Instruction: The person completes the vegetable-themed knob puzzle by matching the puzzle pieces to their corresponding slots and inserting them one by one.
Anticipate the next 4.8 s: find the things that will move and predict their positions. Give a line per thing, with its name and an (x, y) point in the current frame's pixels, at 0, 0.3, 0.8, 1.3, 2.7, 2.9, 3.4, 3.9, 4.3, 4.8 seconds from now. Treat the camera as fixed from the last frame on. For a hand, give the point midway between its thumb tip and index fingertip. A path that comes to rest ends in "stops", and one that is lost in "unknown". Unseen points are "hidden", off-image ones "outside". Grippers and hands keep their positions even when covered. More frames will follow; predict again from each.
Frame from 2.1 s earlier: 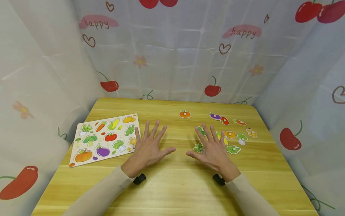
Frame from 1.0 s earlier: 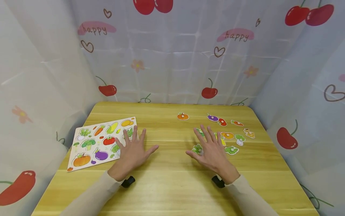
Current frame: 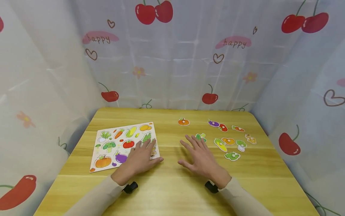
vegetable puzzle board: (125, 146) (133, 146) (140, 145) (145, 146) (170, 146) stops
white radish puzzle piece with green leaves: (198, 154) (198, 154) (198, 154) (198, 154) (198, 154) (198, 154) (198, 154) (198, 154) (208, 154) (207, 154)
left hand: (160, 149) (165, 150) (169, 153) (162, 152) (149, 154) unknown
right hand: (181, 151) (176, 154) (170, 162) (175, 163) (200, 164) (200, 164) (202, 164) (207, 159) (210, 157) (212, 156)

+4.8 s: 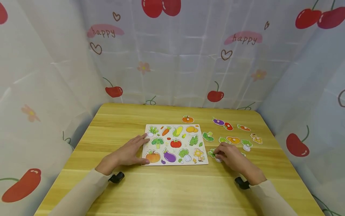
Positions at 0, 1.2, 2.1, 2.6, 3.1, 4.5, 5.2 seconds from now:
white radish puzzle piece with green leaves: (215, 155) (175, 133) (153, 132) stops
right hand: (216, 155) (175, 133) (154, 131) (151, 132) (153, 131) (208, 129) (240, 128)

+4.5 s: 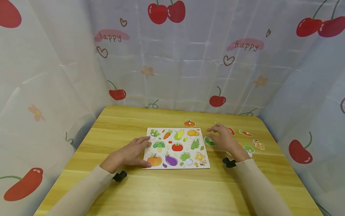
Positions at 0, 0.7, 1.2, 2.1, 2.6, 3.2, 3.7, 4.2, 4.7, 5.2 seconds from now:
orange carrot puzzle piece: (246, 133) (245, 132) (243, 134) (241, 134) (238, 129) (222, 125) (205, 125) (189, 128) (176, 130) (168, 134)
right hand: (210, 133) (242, 133) (243, 135) (242, 134) (238, 130) (222, 126) (205, 126) (189, 130) (176, 131) (169, 134)

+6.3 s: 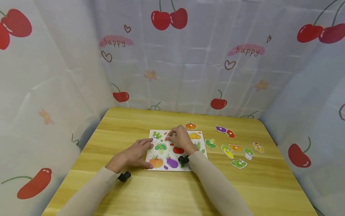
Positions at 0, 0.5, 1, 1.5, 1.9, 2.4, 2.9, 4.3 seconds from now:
right hand: (168, 139) (168, 139) (172, 139) (181, 134) (191, 134) (209, 139) (222, 146) (229, 152)

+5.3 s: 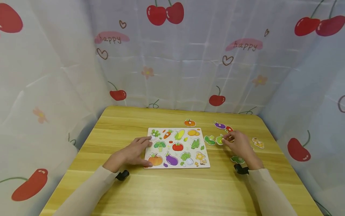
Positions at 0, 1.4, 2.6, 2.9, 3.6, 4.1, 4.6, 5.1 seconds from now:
yellow corn puzzle piece: (221, 139) (191, 134) (179, 135) stops
right hand: (224, 141) (193, 135) (180, 134) (180, 134) (180, 134) (183, 132) (193, 131) (203, 132)

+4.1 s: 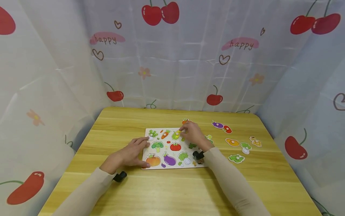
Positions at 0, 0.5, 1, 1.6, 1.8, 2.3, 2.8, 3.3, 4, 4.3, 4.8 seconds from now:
orange-yellow potato puzzle piece: (232, 142) (232, 142) (232, 142) (232, 142) (232, 142) (232, 142) (231, 142) (230, 141) (229, 138) (226, 138) (220, 137)
right hand: (181, 132) (191, 131) (201, 132) (213, 133) (218, 135) (231, 141) (232, 143) (232, 142) (229, 139) (227, 138) (221, 136)

